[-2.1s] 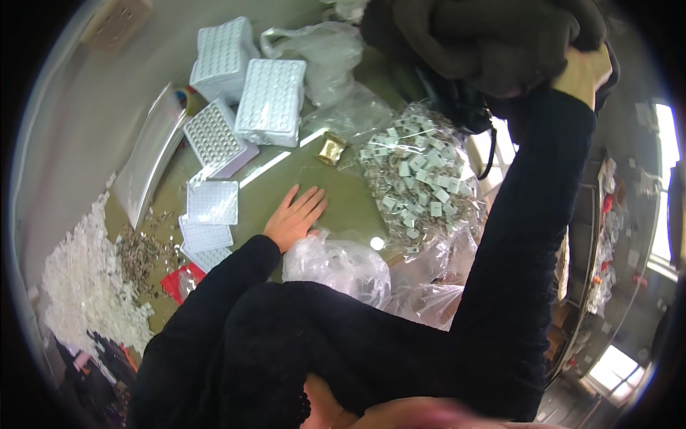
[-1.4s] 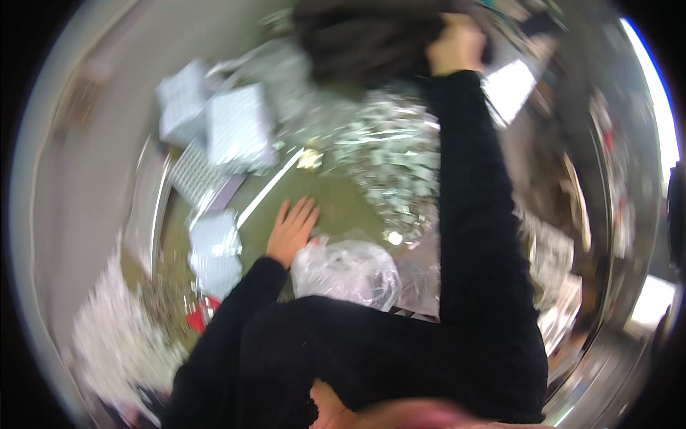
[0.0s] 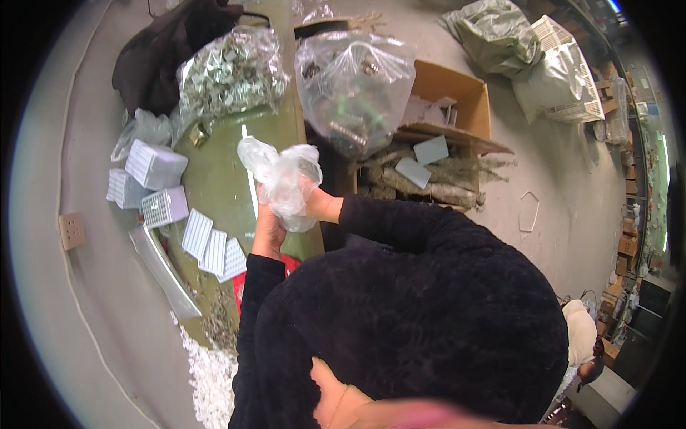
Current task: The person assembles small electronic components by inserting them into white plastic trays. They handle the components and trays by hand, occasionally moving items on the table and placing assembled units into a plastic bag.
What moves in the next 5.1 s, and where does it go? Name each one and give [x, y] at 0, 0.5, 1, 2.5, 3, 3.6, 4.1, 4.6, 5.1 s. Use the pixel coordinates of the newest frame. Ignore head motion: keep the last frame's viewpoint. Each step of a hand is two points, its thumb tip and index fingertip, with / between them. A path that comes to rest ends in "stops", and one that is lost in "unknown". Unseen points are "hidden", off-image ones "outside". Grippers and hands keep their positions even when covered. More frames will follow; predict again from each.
crumpled translucent plastic bag: [283, 180] [250, 231] [260, 226] [225, 168] stops
stack of flat clear zip bags: [164, 270] [164, 270] [164, 270] [155, 303] [146, 293] hidden hidden hidden hidden
left hand: [277, 187]/[279, 173] [250, 231]/[246, 219] [258, 233]/[252, 218] [159, 323]/[155, 322] [129, 264]/[122, 267] [124, 234]/[115, 235] [156, 278]/[151, 273] [215, 280]/[199, 273] [196, 253]/[192, 249]
right hand: [279, 204]/[271, 187] [282, 237]/[261, 208] [279, 248]/[245, 210] [238, 175]/[219, 160] stops

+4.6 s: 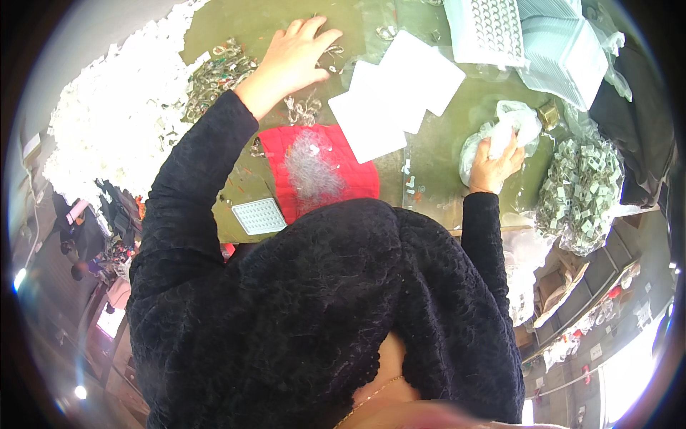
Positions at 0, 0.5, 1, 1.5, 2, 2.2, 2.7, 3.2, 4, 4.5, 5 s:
crumpled translucent plastic bag: [499, 139] [500, 137] [502, 136] [501, 136] [502, 135] [502, 136] [507, 135] [501, 133] [471, 139] stops
pile of small metal rings: [223, 80] [223, 80] [223, 80] [223, 80] [223, 80] [223, 80] [223, 80] [223, 80] [223, 80] [223, 80] [195, 105]
left hand: [321, 64]/[332, 31] [374, 35]/[381, 26] [373, 24]/[378, 10] [427, 4]/outside [357, 3]/outside outside [385, 13]/[374, 5] [204, 88]/[189, 81] [247, 115]/[228, 97] [268, 132]/[265, 123] [240, 112]/[207, 89]
right hand: [484, 139]/[511, 128] [481, 140]/[509, 128] [480, 141]/[509, 128] [480, 142]/[508, 128] [480, 137]/[508, 126] [481, 136]/[508, 125] [475, 134]/[505, 123] [484, 125]/[509, 117] [413, 113]/[431, 71] [300, 85]/[300, 65] [304, 80]/[300, 12]

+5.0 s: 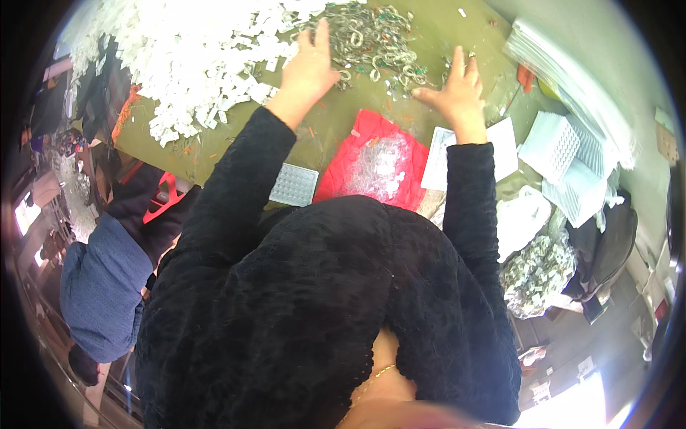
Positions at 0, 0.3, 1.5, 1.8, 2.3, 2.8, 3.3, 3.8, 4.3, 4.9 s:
pile of small metal rings: [370, 43] [403, 40] [394, 53] [401, 57] [401, 57] [401, 57] [401, 57] [401, 57] [404, 50] [429, 34]
small white tag: hidden hidden hidden hidden hidden [267, 96] [236, 118] [240, 132] hidden hidden
left hand: [333, 71]/[322, 26] [382, 85]/[396, 52] [216, 49]/[219, 43] [209, 91]/[211, 76] [209, 97]/[213, 93] [247, 101]/[252, 97] [227, 119]/[224, 113] [230, 134]/[234, 133] [284, 94]/[263, 61] [415, 82]/[426, 20]
right hand: [417, 92]/[458, 45] [399, 85]/[422, 33] [379, 27]/[376, 17] [265, 82]/[256, 79] [279, 79]/[283, 69] [270, 74]/[276, 75] [294, 40]/[296, 35] [445, 51]/[471, 26] [401, 68]/[421, 24] [419, 39]/[437, 27]

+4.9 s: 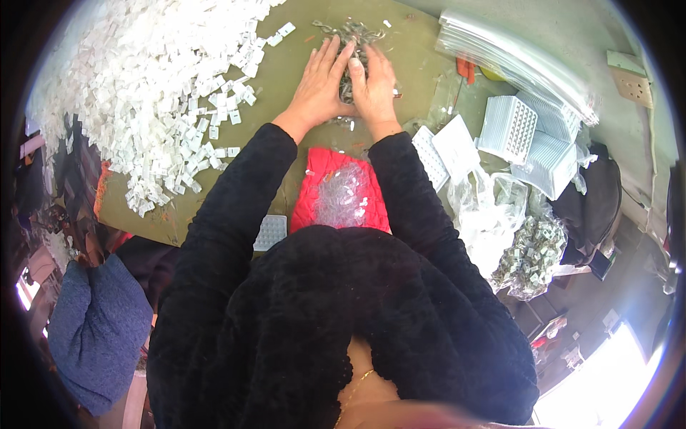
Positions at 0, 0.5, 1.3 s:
left hand: [358, 106]/[352, 43] [345, 82]/[340, 54] [347, 79]/[343, 42]
right hand: [349, 64]/[366, 45] [333, 79]/[345, 56] [330, 55]/[347, 40]

